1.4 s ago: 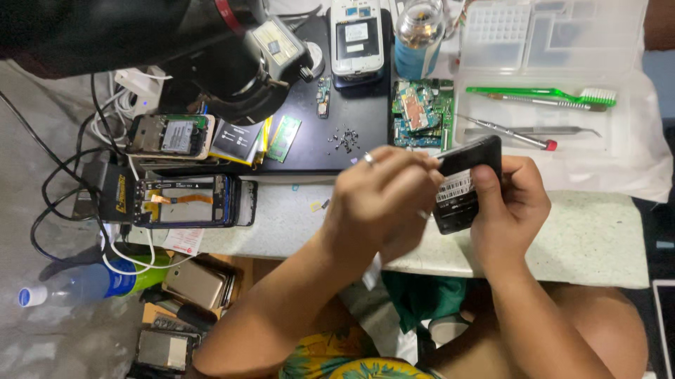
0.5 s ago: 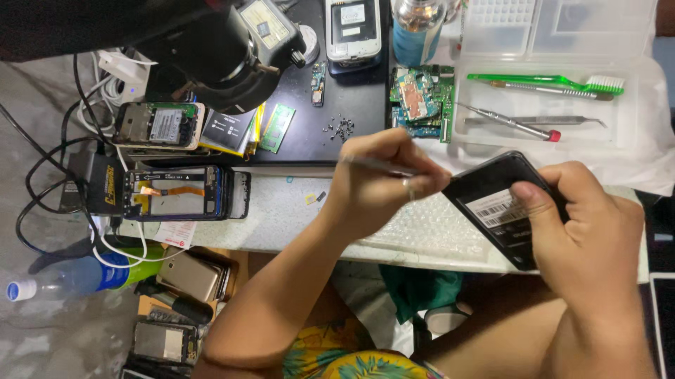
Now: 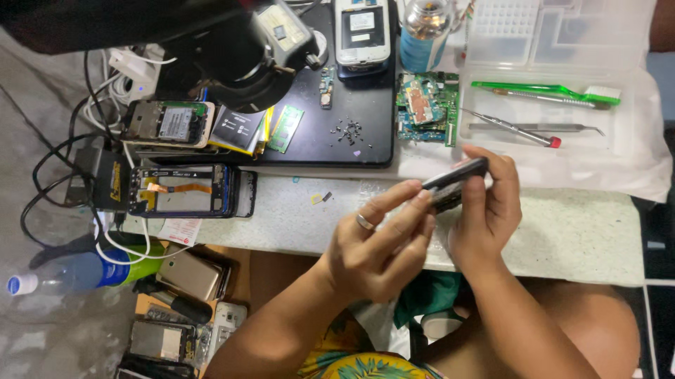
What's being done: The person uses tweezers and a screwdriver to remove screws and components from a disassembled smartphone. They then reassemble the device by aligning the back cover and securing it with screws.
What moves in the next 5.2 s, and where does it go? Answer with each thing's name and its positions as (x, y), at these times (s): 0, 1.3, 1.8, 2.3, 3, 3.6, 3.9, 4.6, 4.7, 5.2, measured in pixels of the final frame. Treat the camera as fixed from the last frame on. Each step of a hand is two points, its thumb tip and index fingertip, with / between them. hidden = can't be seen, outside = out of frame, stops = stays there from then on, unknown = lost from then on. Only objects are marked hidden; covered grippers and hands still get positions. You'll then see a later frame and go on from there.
black smartphone with barcode sticker: (451, 184) (453, 166) (452, 160) (454, 159) (459, 159) (469, 156) (466, 155) stops
thin metal pry tool: hidden (388, 127) (382, 91) (390, 79) (379, 129) (432, 110) (430, 60) (390, 114) (386, 119) (407, 102)
left hand: (425, 221)/(421, 222) (436, 145)/(428, 144) (435, 133)/(425, 125) (439, 127)/(429, 118) (436, 135)/(418, 130) (465, 121)/(437, 99) (464, 100)/(438, 71) (447, 131)/(424, 127) (445, 130)/(419, 127) (455, 126)/(430, 118)
right hand: (468, 180)/(473, 157) (410, 165)/(481, 129) (407, 160)/(480, 121) (409, 162)/(480, 121) (411, 159)/(488, 116) (420, 153)/(498, 114) (420, 158)/(498, 113) (418, 161)/(492, 117) (416, 162)/(494, 118) (422, 163)/(497, 119)

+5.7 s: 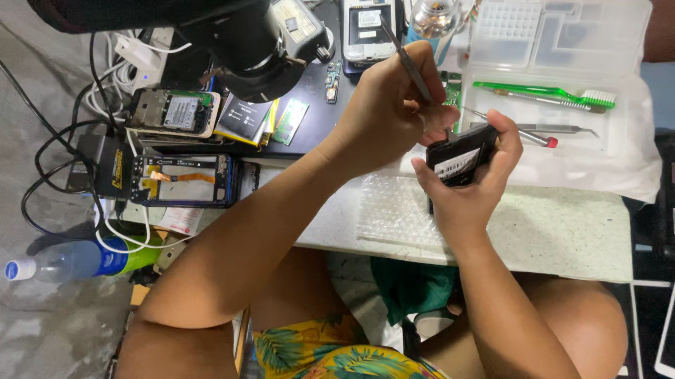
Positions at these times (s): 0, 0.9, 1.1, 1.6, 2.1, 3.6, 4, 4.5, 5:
black smartphone with barcode sticker: (459, 161) (457, 154) (459, 155) (461, 157) (458, 159) (463, 159) (498, 157) (469, 199) (465, 200)
thin metal pry tool: (415, 75) (400, 104) (376, 190) (387, 185) (382, 157) (392, 206) (392, 150) (378, 189) (380, 196)
left hand: (455, 113)/(432, 97) (446, 116)/(429, 92) (422, 166)/(418, 156) (421, 161)/(421, 155) (417, 152)/(419, 145) (434, 164)/(437, 156) (435, 147)/(424, 143) (422, 188)/(411, 182) (419, 192)/(407, 186)
right hand: (415, 165)/(489, 125) (412, 160)/(489, 116) (415, 157)/(493, 117) (416, 156)/(495, 121) (413, 155)/(492, 122) (429, 153)/(497, 123) (448, 156)/(535, 109) (437, 211)/(477, 149) (436, 212)/(474, 154)

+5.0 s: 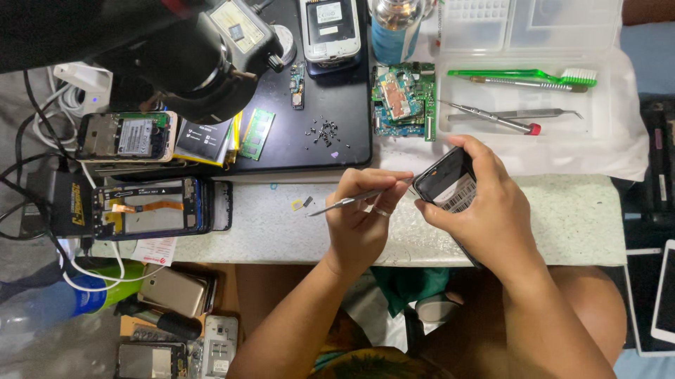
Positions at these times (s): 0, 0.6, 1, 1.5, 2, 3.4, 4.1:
thin metal pry tool: (360, 197) (367, 234) (368, 237) (397, 236) (364, 179) (365, 191) (362, 156)
left hand: (402, 188)/(387, 183) (411, 202)/(404, 196) (412, 198)/(412, 192) (411, 198)/(418, 188) (411, 176)/(398, 175) (418, 183)/(403, 183) (409, 164)/(390, 163)
right hand: (422, 204)/(457, 138) (423, 204)/(456, 140) (418, 196)/(460, 144) (421, 194)/(458, 142) (419, 194)/(462, 137) (418, 198)/(473, 145) (414, 202)/(472, 143)

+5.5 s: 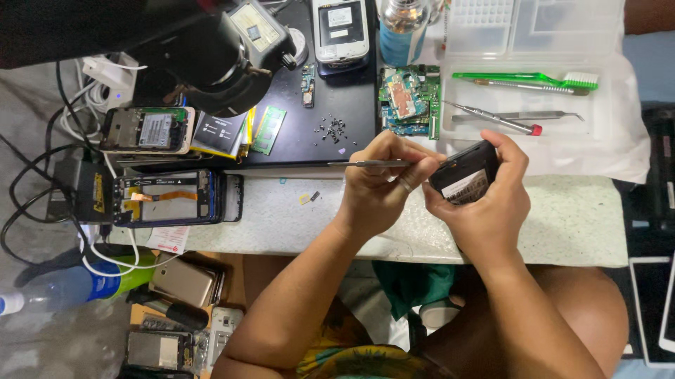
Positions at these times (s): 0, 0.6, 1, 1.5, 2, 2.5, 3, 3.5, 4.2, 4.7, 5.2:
black smartphone with barcode sticker: (464, 178) (461, 179) (479, 175) (467, 181) (464, 176) (466, 177) (463, 178) (468, 176) (475, 175) (476, 172) (501, 166)
thin metal pry tool: (381, 163) (386, 141) (388, 174) (382, 146) (411, 116) (401, 115) (399, 132) (411, 131) (429, 144) (442, 162) (458, 205)
left hand: (433, 164)/(421, 164) (417, 148)/(407, 149) (425, 171)/(412, 167) (418, 149)/(407, 147) (433, 135)/(424, 131) (430, 130)/(416, 128) (442, 153)/(432, 149) (440, 154)/(431, 148) (466, 163)/(459, 160) (453, 171)/(461, 162) (467, 198)/(479, 182)
right hand: (428, 185)/(494, 137) (423, 190)/(488, 137) (433, 177)/(511, 140) (425, 181)/(502, 138) (425, 183)/(495, 136) (425, 187)/(493, 135) (426, 186)/(495, 136) (430, 187)/(499, 139) (435, 185)/(506, 137) (432, 174)/(501, 132) (447, 171)/(513, 138)

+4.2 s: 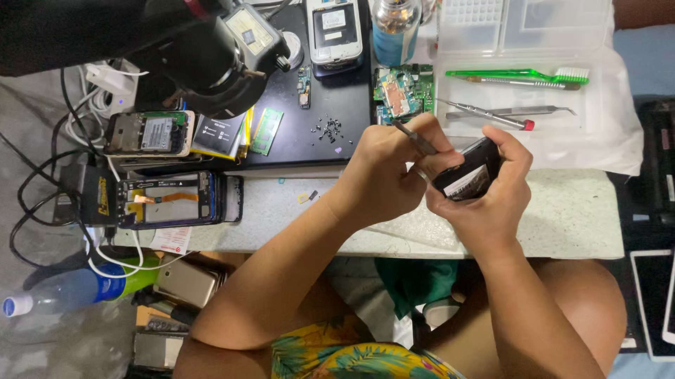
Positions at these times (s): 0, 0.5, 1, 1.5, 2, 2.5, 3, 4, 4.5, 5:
black smartphone with barcode sticker: (466, 173) (468, 170) (491, 164) (502, 192) (519, 183) (504, 198) (503, 206) (483, 219) (446, 152) (428, 164)
thin metal pry tool: (419, 142) (432, 159) (447, 199) (463, 243) (471, 275) (380, 189) (394, 181) (385, 320) (392, 105) (352, 124)
left hand: (454, 159)/(446, 157) (443, 168)/(449, 159) (453, 192)/(463, 176) (456, 258)/(463, 264) (455, 300)/(450, 307) (414, 195)/(400, 182) (421, 192)/(409, 178) (437, 273)/(440, 267) (425, 119)/(408, 104) (380, 121)/(368, 118)
right hand: (429, 184)/(495, 136) (425, 173)/(489, 131) (440, 169)/(502, 136) (441, 187)/(552, 178) (463, 178)/(572, 168) (445, 198)/(557, 180) (442, 203)/(551, 188) (447, 241)/(541, 202) (415, 169)/(464, 133) (422, 154)/(468, 119)

